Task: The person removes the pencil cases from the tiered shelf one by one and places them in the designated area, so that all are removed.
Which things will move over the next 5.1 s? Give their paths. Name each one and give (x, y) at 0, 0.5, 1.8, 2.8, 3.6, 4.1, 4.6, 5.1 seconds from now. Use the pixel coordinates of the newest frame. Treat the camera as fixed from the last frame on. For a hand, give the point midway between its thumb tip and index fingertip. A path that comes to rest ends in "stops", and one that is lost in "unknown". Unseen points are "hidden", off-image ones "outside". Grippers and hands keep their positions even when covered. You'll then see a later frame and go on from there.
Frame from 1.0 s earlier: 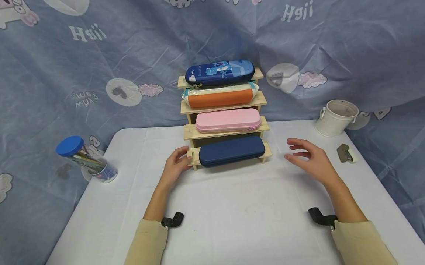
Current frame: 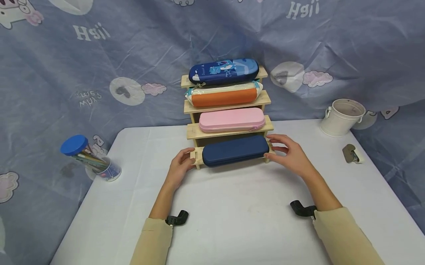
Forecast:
plain navy pencil case: (236, 150) (236, 150) (243, 150) (268, 150) (287, 150) (300, 148) (306, 147) (312, 143)
right hand: (272, 146) (266, 147) (272, 153) (300, 154) (321, 156) (336, 157) (342, 156) (346, 154)

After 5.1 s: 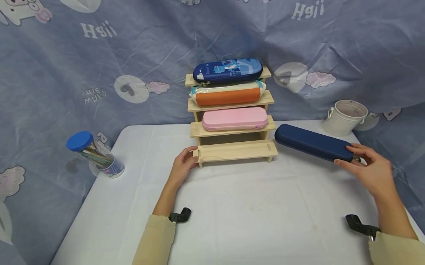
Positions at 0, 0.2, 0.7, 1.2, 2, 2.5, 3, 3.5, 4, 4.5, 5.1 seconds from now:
right hand: (348, 155) (345, 153) (341, 152) (339, 153) (339, 148) (335, 138) (321, 131) (310, 129) (300, 126) (287, 123) (278, 119)

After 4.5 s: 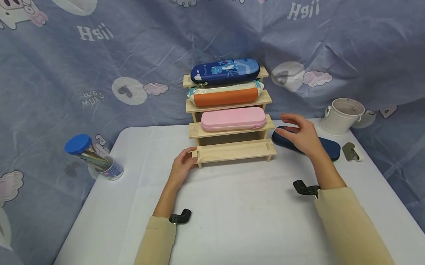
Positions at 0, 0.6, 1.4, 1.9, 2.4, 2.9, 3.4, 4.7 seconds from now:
pink pencil case: (233, 119) (233, 119) (234, 119) (234, 119) (234, 119) (236, 121) (239, 123) (253, 127)
right hand: (285, 123) (276, 119) (264, 117) (261, 121) (263, 121) (264, 124) (267, 127) (283, 133)

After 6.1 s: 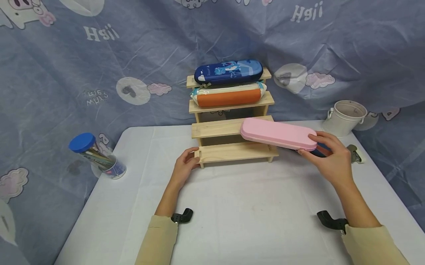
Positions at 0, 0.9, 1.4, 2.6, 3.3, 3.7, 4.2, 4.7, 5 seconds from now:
pink pencil case: (279, 134) (295, 142) (302, 148) (322, 163) (319, 167) (317, 166) stops
right hand: (311, 142) (329, 153) (337, 160) (360, 176) (354, 177) (348, 178) (345, 178) (345, 176) (340, 168)

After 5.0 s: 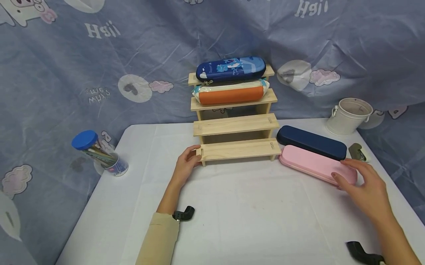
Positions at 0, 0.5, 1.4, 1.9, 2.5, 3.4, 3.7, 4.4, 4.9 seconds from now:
right hand: (344, 168) (333, 159) (305, 149) (296, 143) (288, 131) (274, 125) (273, 124) stops

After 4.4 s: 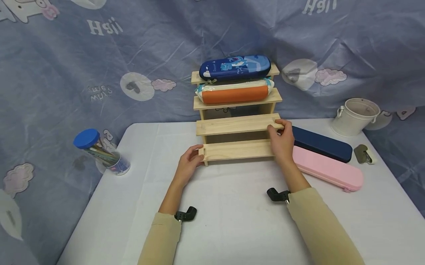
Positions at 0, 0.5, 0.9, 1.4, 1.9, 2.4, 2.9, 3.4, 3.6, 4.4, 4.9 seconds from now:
orange and cream pencil case: (235, 91) (235, 91) (235, 91) (235, 91) (235, 91) (235, 91) (235, 91) (234, 91) (235, 91) (231, 94) (224, 95)
left hand: (208, 151) (207, 151) (207, 151) (207, 151) (201, 142) (196, 118) (200, 97) (210, 91) (213, 92) (210, 96) (203, 99)

